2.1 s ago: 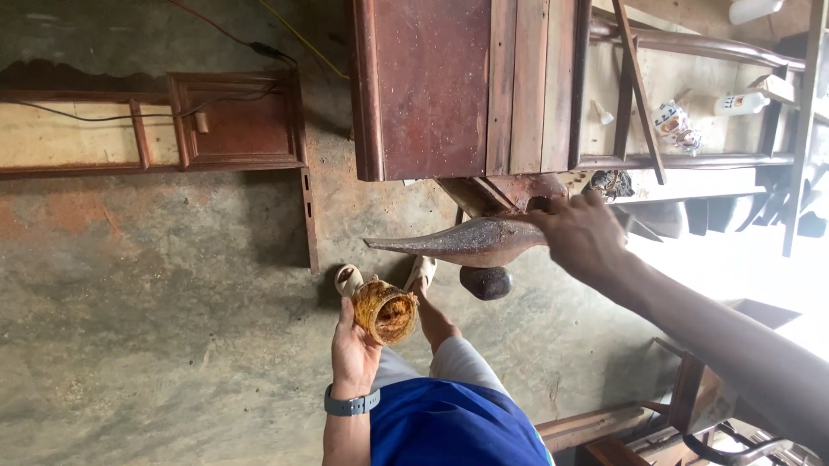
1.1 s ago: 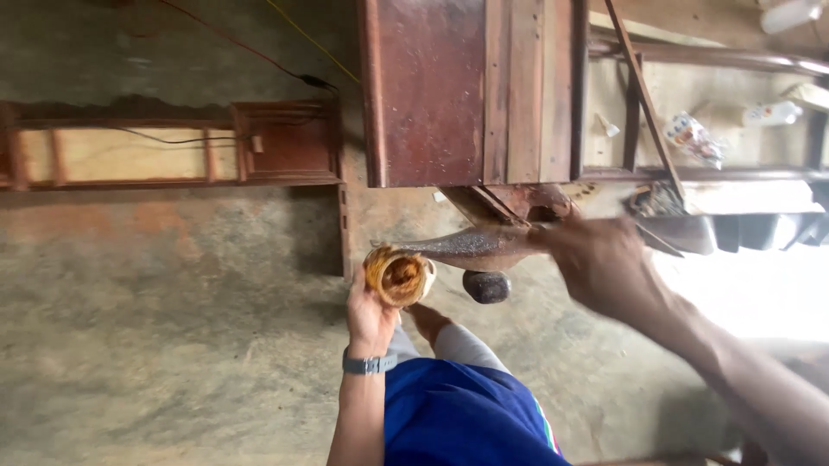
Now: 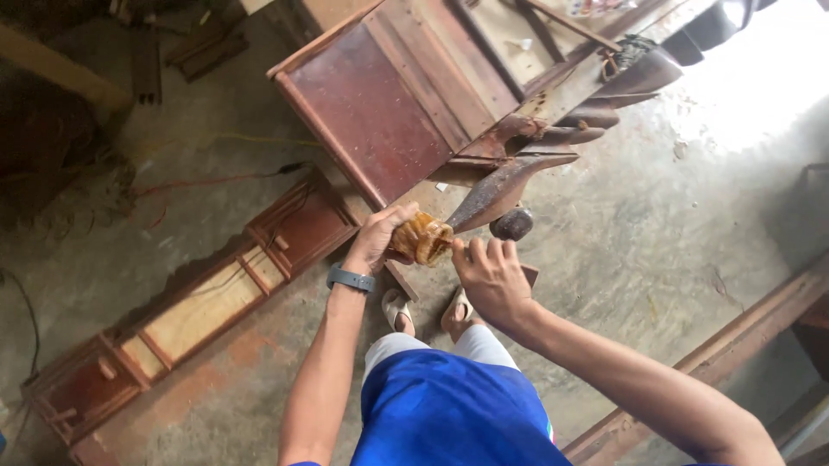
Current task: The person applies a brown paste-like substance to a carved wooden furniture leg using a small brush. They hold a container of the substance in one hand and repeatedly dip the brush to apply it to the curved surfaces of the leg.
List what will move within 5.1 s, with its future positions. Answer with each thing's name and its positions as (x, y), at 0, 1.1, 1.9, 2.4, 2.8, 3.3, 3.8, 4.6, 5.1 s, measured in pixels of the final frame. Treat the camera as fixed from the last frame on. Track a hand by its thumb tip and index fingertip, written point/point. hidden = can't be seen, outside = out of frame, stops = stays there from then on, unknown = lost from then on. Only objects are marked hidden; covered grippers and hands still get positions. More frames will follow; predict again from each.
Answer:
jar of brown paste: (421, 239) (443, 201) (438, 195) (443, 190) (454, 186) (462, 194) (460, 192) (458, 185) (432, 227)
thin wooden applicator brush: (449, 243) (502, 205) (492, 168) (513, 158) (522, 160) (499, 190) (520, 188) (506, 158) (504, 160)
left hand: (418, 205)/(418, 212) (418, 183)/(427, 192) (409, 193)/(421, 198) (415, 191)/(418, 193) (431, 160)/(442, 177) (446, 166)/(443, 174) (440, 163)/(440, 180) (434, 166)/(430, 178) (399, 233)/(417, 228)
right hand: (471, 266)/(460, 246) (512, 225)/(507, 208) (524, 177)/(513, 173) (545, 165)/(534, 155) (562, 156)/(540, 168) (509, 192)/(499, 193) (521, 182)/(515, 185) (520, 161)/(514, 161) (538, 153)/(519, 157)

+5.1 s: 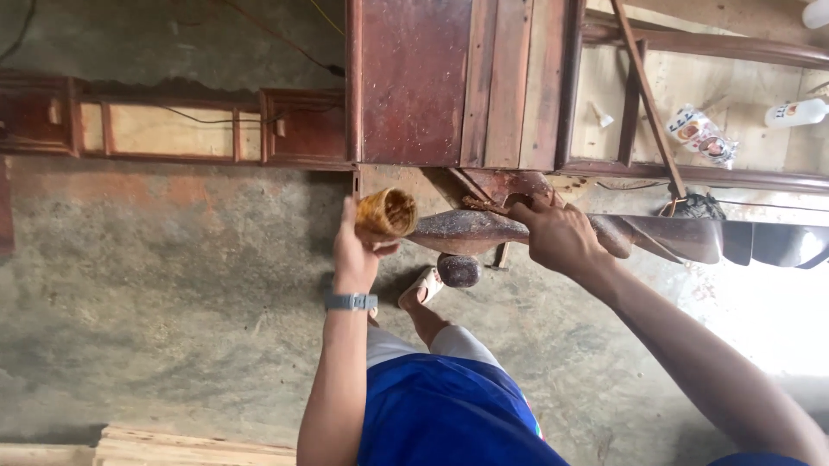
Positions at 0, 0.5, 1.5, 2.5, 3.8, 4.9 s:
jar of brown paste: (386, 215) (296, 276) (273, 291) (279, 301) (283, 293) (286, 292)
thin wooden applicator brush: (499, 210) (528, 220) (489, 202) (492, 208) (483, 208) (484, 202)
left hand: (348, 195)/(374, 205) (251, 270)/(293, 261) (241, 278)/(271, 282) (248, 286)/(280, 291) (250, 276)/(283, 283) (253, 273)/(294, 273)
right hand: (532, 228)/(514, 218) (577, 249)/(531, 212) (519, 210)/(483, 200) (525, 234)/(497, 206) (498, 229)/(507, 227) (526, 216)/(501, 196)

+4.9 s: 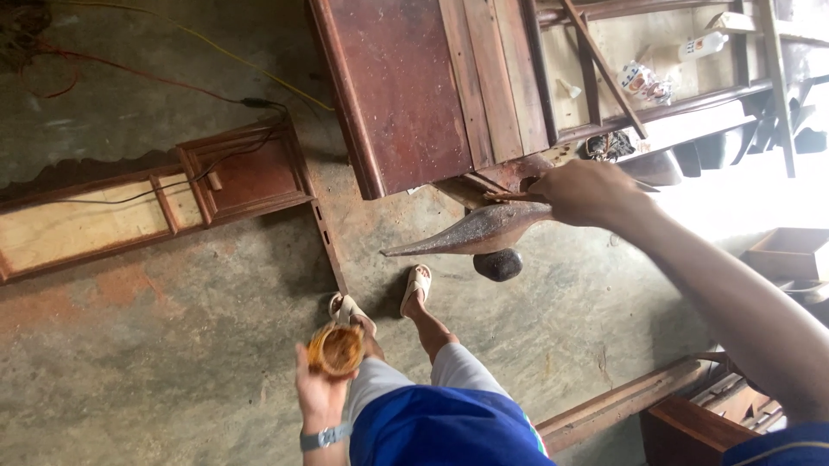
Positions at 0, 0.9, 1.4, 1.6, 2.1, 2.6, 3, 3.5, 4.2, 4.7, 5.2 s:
jar of brown paste: (335, 351) (462, 226) (465, 214) (461, 214) (449, 206) (434, 225) (422, 267) (383, 321) (357, 334) (347, 339) (340, 341)
thin wooden applicator brush: (521, 197) (494, 242) (527, 250) (525, 244) (539, 204) (514, 198) (506, 199) (524, 200) (509, 197) (516, 197) (507, 193)
left hand: (296, 346)/(332, 328) (464, 191)/(465, 198) (450, 183)/(454, 189) (443, 186)/(448, 199) (428, 191)/(419, 199) (404, 221)/(405, 218) (385, 267)/(397, 258) (343, 321)/(364, 311) (319, 337)/(347, 325) (309, 340)/(337, 330) (302, 341)/(331, 334)
right hand: (571, 197)/(531, 186) (501, 262)/(494, 256) (533, 244)/(509, 241) (532, 237)/(509, 236) (556, 200)/(533, 197) (542, 210)/(516, 197) (527, 216)/(513, 200) (558, 221)/(537, 202) (512, 203)/(523, 195) (533, 200)/(524, 188) (518, 203)/(529, 197)

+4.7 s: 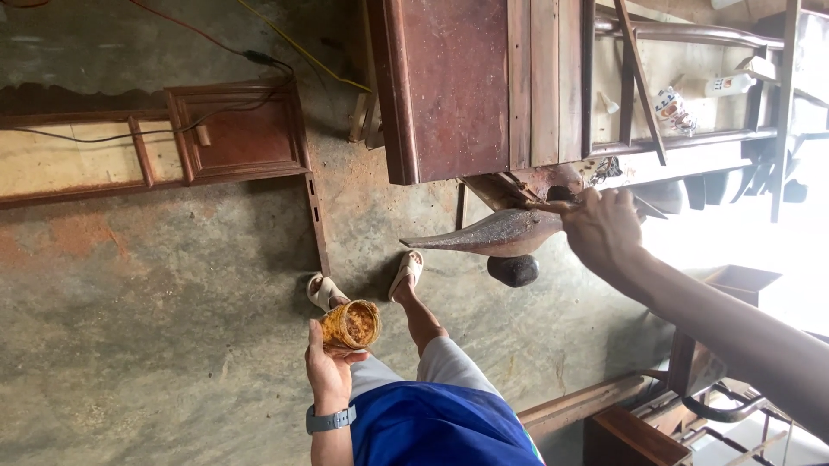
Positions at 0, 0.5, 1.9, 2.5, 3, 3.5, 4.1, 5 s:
jar of brown paste: (350, 326) (341, 327) (338, 335) (333, 338) (322, 337) (324, 320) (344, 310) (322, 261)
thin wooden applicator brush: (549, 206) (539, 201) (558, 206) (538, 198) (555, 192) (575, 215) (621, 207) (594, 196)
left hand: (311, 324)/(338, 316) (304, 324)/(331, 318) (302, 331)/(328, 326) (296, 335)/(320, 330) (284, 331)/(311, 327) (287, 314)/(311, 308) (312, 304)/(335, 299) (288, 240)/(318, 248)
right hand: (569, 213)/(558, 198) (550, 212)/(560, 209) (578, 221)/(561, 197) (547, 209)/(565, 208) (588, 205)/(553, 187) (620, 246)/(576, 210) (651, 238)/(614, 210) (609, 207)/(626, 221)

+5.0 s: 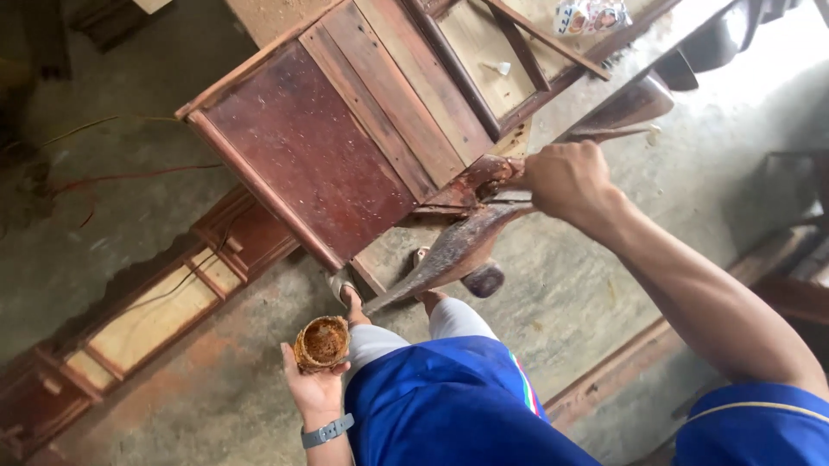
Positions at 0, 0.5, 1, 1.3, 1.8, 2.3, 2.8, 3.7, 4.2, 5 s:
jar of brown paste: (321, 344) (245, 334) (278, 316) (291, 318) (289, 323) (286, 324) (270, 331) (273, 337) (277, 325) (370, 380)
thin wooden applicator brush: (514, 183) (502, 200) (521, 173) (520, 170) (517, 171) (530, 173) (521, 170) (509, 168) (548, 169) (518, 184)
left hand: (283, 347)/(316, 333) (203, 329)/(241, 321) (240, 309)/(271, 301) (253, 312)/(284, 304) (251, 316)/(287, 310) (248, 317)/(284, 312) (235, 326)/(269, 318) (239, 330)/(278, 327) (242, 319)/(279, 314) (342, 391)/(368, 369)
right hand: (537, 184)/(556, 194) (546, 202)/(524, 203) (545, 193)/(540, 207) (546, 188)/(544, 198) (538, 195)/(531, 196) (549, 189)/(558, 208) (535, 187)/(532, 189) (520, 191)/(537, 191) (590, 194)/(553, 173) (561, 207)/(539, 185)

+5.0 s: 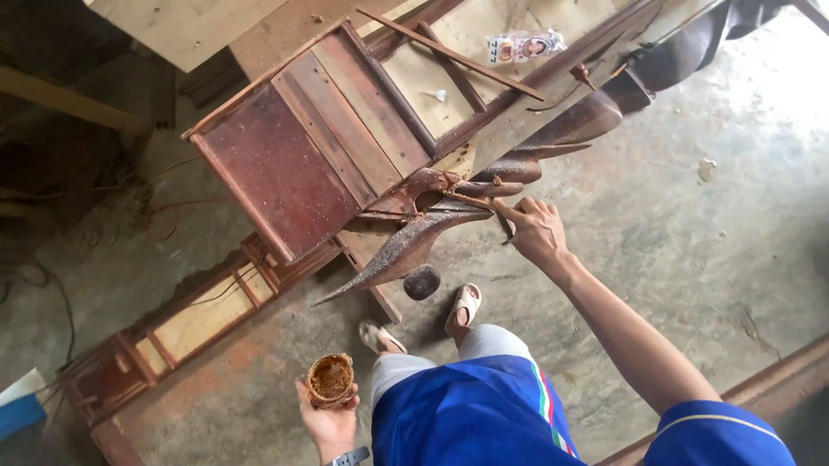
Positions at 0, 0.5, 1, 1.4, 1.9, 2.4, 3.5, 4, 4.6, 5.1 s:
jar of brown paste: (329, 381) (342, 392) (351, 384) (362, 372) (367, 382) (394, 376) (438, 390) (452, 396) (455, 388) (457, 385)
thin wooden applicator brush: (474, 202) (496, 199) (525, 201) (528, 202) (494, 193) (472, 189) (486, 179) (485, 168) (479, 177) (482, 165)
left hand: (298, 384)/(331, 371) (310, 398)/(342, 382) (318, 389)/(351, 374) (329, 375)/(361, 361) (335, 382)/(365, 369) (362, 383)/(388, 367) (409, 401)/(426, 383) (423, 410)/(438, 391) (425, 400)/(442, 384) (427, 396)/(443, 379)
right hand: (520, 225)/(495, 202) (530, 217)/(512, 207) (558, 225)/(547, 206) (552, 217)/(545, 220) (511, 204)/(509, 202) (497, 209)/(500, 219) (509, 185)/(489, 185) (484, 160)/(482, 177) (475, 171)/(476, 184) (474, 159)/(475, 168)

